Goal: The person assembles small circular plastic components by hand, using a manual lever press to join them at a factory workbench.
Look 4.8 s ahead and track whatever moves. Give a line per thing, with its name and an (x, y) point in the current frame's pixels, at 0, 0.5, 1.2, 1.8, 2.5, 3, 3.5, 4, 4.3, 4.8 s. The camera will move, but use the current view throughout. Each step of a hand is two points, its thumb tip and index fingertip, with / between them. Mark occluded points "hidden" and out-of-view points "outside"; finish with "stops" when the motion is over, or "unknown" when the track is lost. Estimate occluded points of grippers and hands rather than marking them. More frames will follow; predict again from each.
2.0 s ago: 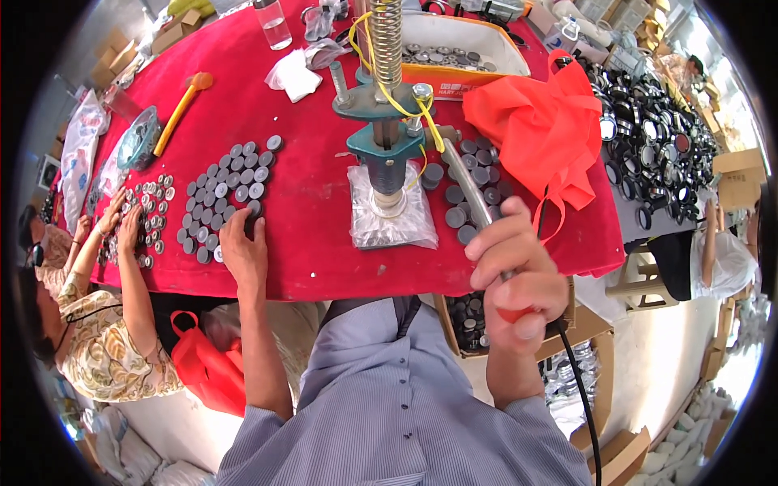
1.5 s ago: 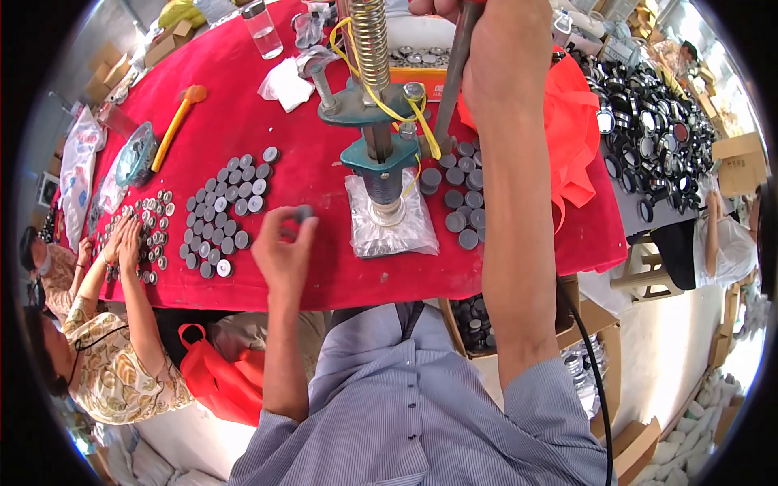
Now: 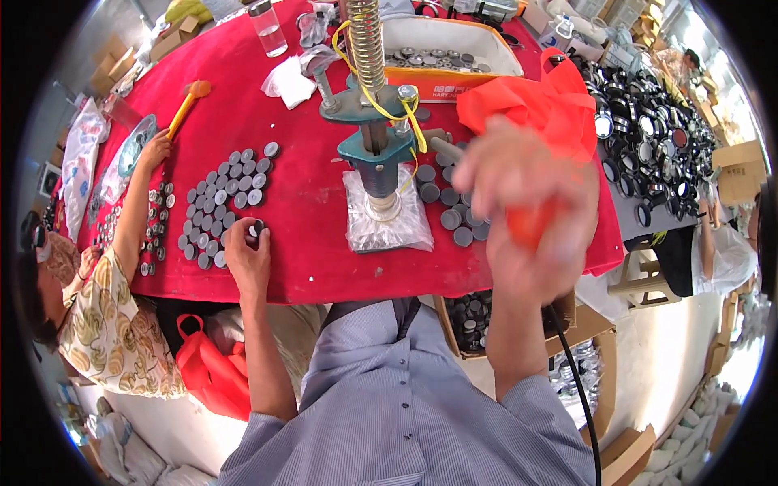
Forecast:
press lever with red knob: (477, 170) (450, 56) (454, 204) (463, 68) (463, 187) (461, 200) (454, 65) (470, 173) (452, 202) (463, 155)
gray disc with shiny face: (254, 231) (372, 204) hidden hidden hidden hidden hidden hidden hidden hidden
gray plastic disc: (255, 197) (255, 197) (259, 198) (360, 204) hidden hidden hidden hidden hidden hidden
gray plastic disc: (259, 181) (259, 181) (259, 181) (259, 181) (259, 181) (272, 183) (374, 206) hidden hidden hidden
gray plastic disc: (239, 199) (239, 199) (239, 199) (239, 199) (239, 199) (239, 199) (239, 199) (239, 199) (242, 204) (294, 202)
left hand: (264, 234)/(253, 224) (388, 208)/(371, 183) (265, 204)/(254, 185) (372, 212)/(351, 183) (291, 197)/(276, 180) (281, 186)/(272, 170) (386, 212)/(366, 187) (322, 203)/(303, 179) (245, 214)/(232, 197) (297, 211)/(288, 194)
right hand: (568, 221)/(497, 186) outside (499, 333)/(468, 302) outside (536, 317)/(483, 282) (505, 330)/(475, 293) outside (552, 287)/(491, 241) (495, 332)/(466, 305) (553, 196)/(481, 160)

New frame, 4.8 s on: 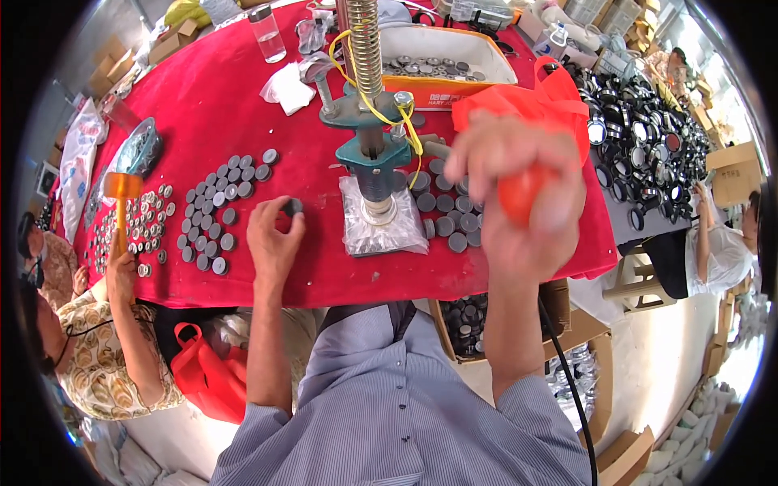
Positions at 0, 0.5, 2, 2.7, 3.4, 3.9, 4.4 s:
press lever with red knob: (468, 162) (454, 75) (450, 200) (451, 72) (464, 155) (456, 196) (469, 94)
gray plastic disc: (293, 207) (366, 210) hidden hidden hidden hidden hidden
gray disc with shiny face: hidden (254, 230) (254, 230) (308, 220) hidden hidden hidden
gray plastic disc: (270, 157) (270, 157) (270, 157) (270, 157) (270, 157) (276, 156) (333, 196)
left hand: (295, 216)/(286, 198) (374, 217)/(363, 196) (300, 239)/(296, 223) (317, 226)/(300, 209) (350, 210)/(340, 185) (278, 167)/(272, 152) (342, 203)/(318, 178)
right hand: (554, 201)/(484, 167) outside/(445, 0) (508, 330)/(485, 290) outside (566, 244)/(499, 195) (514, 328)/(478, 298) (524, 13)/(448, 20)

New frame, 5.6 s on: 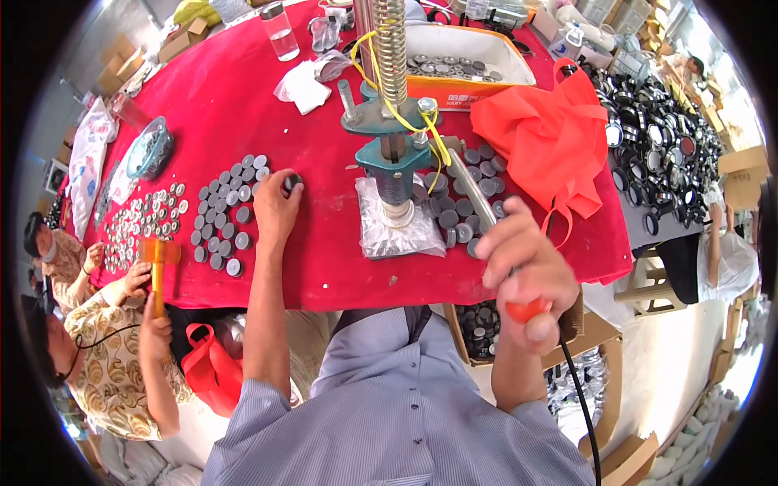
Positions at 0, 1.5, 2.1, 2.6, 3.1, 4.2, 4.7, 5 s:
press lever with red knob: (475, 198) (469, 201) (479, 184) (481, 131) (468, 202) (476, 124) (470, 204) (476, 195)
gray plastic disc: hidden (268, 187) (310, 184) (376, 209) hidden hidden hidden hidden
gray plastic disc: hidden hidden (259, 191) (259, 191) (262, 191) (383, 212) hidden hidden
gray plastic disc: (233, 266) (233, 266) (233, 266) (233, 266) (233, 266) (233, 266) (234, 272) (259, 263)
left hand: (298, 188)/(289, 171) (275, 189)/(265, 173) (316, 192)/(299, 185) (393, 221)/(373, 188) (271, 199)/(266, 181) (402, 220)/(380, 186) (237, 267)/(222, 256) (273, 261)/(255, 249)
right hand: (548, 339)/(504, 290) (531, 343)/(494, 305) (573, 274)/(516, 221) (573, 92)/(494, 84) (525, 344)/(494, 305) (558, 53)/(481, 59) (531, 337)/(493, 292) (565, 298)/(515, 239)

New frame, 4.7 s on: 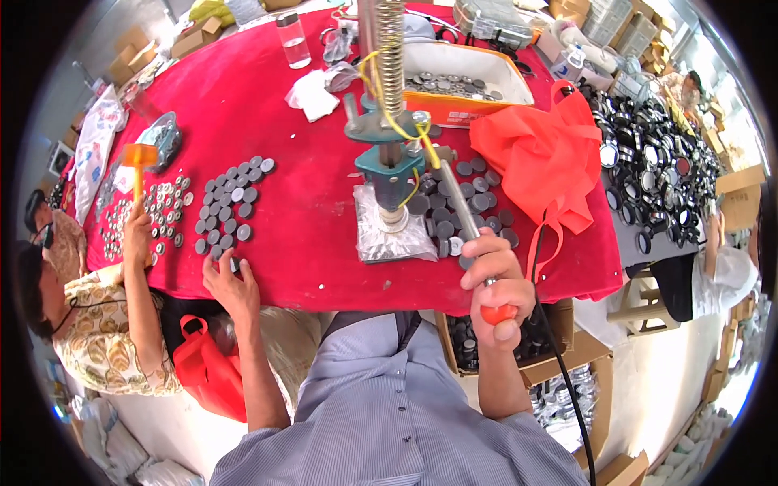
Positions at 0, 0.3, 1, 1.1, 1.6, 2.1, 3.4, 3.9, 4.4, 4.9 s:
press lever with red knob: (462, 209) (465, 198) (462, 126) (469, 154) (462, 211) (463, 138) (483, 194) (466, 209) (467, 194) (467, 96)
gray plastic disc: (233, 265) (259, 257) (382, 215) hidden hidden hidden hidden hidden hidden hidden
gray plastic disc: hidden hidden hidden hidden hidden (271, 170) (378, 212) hidden hidden hidden
gray plastic disc: hidden hidden hidden hidden hidden hidden (271, 230) (244, 231) (270, 229) (398, 204)
left hand: (236, 261)/(222, 249) (272, 258)/(255, 245) (403, 229)/(378, 188) (402, 231)/(377, 189) (273, 176)/(268, 157) (273, 172)/(269, 161) (385, 224)/(362, 186) (251, 245)/(240, 229) (286, 231)/(273, 218) (397, 222)/(370, 188)
right hand: (515, 336)/(481, 293) (545, 293)/(501, 239) (560, 65)/(491, 67) (582, 170)/(513, 141) (519, 334)/(487, 292) (552, 94)/(484, 90) (512, 264)/(485, 227) (510, 330)/(481, 286) (537, 296)/(496, 245) (500, 1)/(462, 36)

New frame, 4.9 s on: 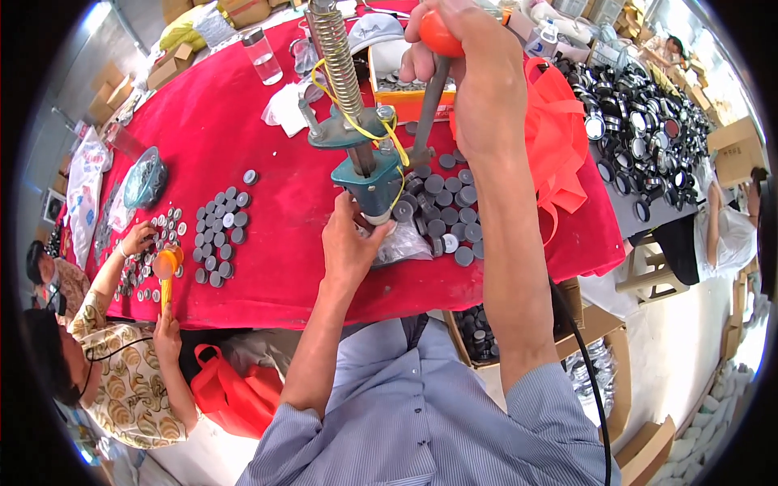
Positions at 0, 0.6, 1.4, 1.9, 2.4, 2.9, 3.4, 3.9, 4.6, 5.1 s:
press lever with red knob: (433, 95) (453, 188) (428, 89) (403, 100) stops
gray plastic disc: hidden hidden (389, 250) (426, 267) (457, 275) (457, 275) hidden hidden hidden hidden
pile of gray plastic discs: (445, 210) (445, 210) (445, 210) (451, 226) (464, 237) (466, 235) (473, 233) (544, 291) hidden hidden
small bunch of gray plastic discs: hidden hidden hidden hidden hidden hidden hidden (431, 204) (467, 213) (535, 272)
left hand: (389, 225)/(357, 196) (387, 231)/(351, 193) (399, 256)/(368, 225) (453, 285)/(412, 249) (475, 279)/(431, 237) (468, 277)/(428, 231) (491, 275)/(443, 220) (540, 311)/(541, 264) (488, 213)/(473, 195) (542, 264)/(545, 247)
right hand: outside/(419, 34) (530, 280)/(475, 234) (432, 8)/(391, 33) (379, 187)/(382, 170) (440, 175)/(432, 159) (436, 199)/(429, 187) (459, 211)/(444, 194) (544, 278)/(540, 263) (506, 219)/(515, 196) (572, 259)/(574, 247)

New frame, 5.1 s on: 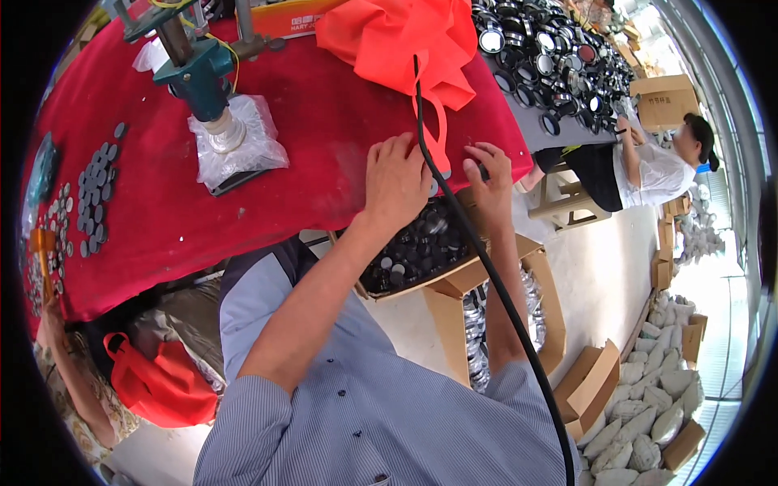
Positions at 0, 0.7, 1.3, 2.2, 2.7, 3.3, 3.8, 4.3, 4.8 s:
press lever with red knob: (243, 12) (243, 12) (243, 12) (243, 12) (243, 12) outside (276, 80) (277, 85) (264, 56)
cluster of gray and shiny discs: hidden (88, 221) (98, 195) (145, 182) (134, 173) stops
gray plastic disc: hidden hidden hidden hidden (159, 174) (159, 174) (162, 167) (162, 155) (204, 151)
left hand: (430, 170)/(431, 149) (154, 239)/(145, 227) (122, 196)/(101, 191) (176, 137)/(172, 128) (225, 162)/(208, 150) (248, 147)/(209, 115) (171, 159)/(159, 142) (168, 155)/(159, 141) (215, 162)/(200, 143)
right hand: (469, 166)/(470, 153) (376, 225)/(366, 217) (288, 175)/(274, 169) (333, 129)/(320, 121) outside outside (313, 193)/(313, 186) (326, 199)/(311, 188) (304, 117)/(286, 104)

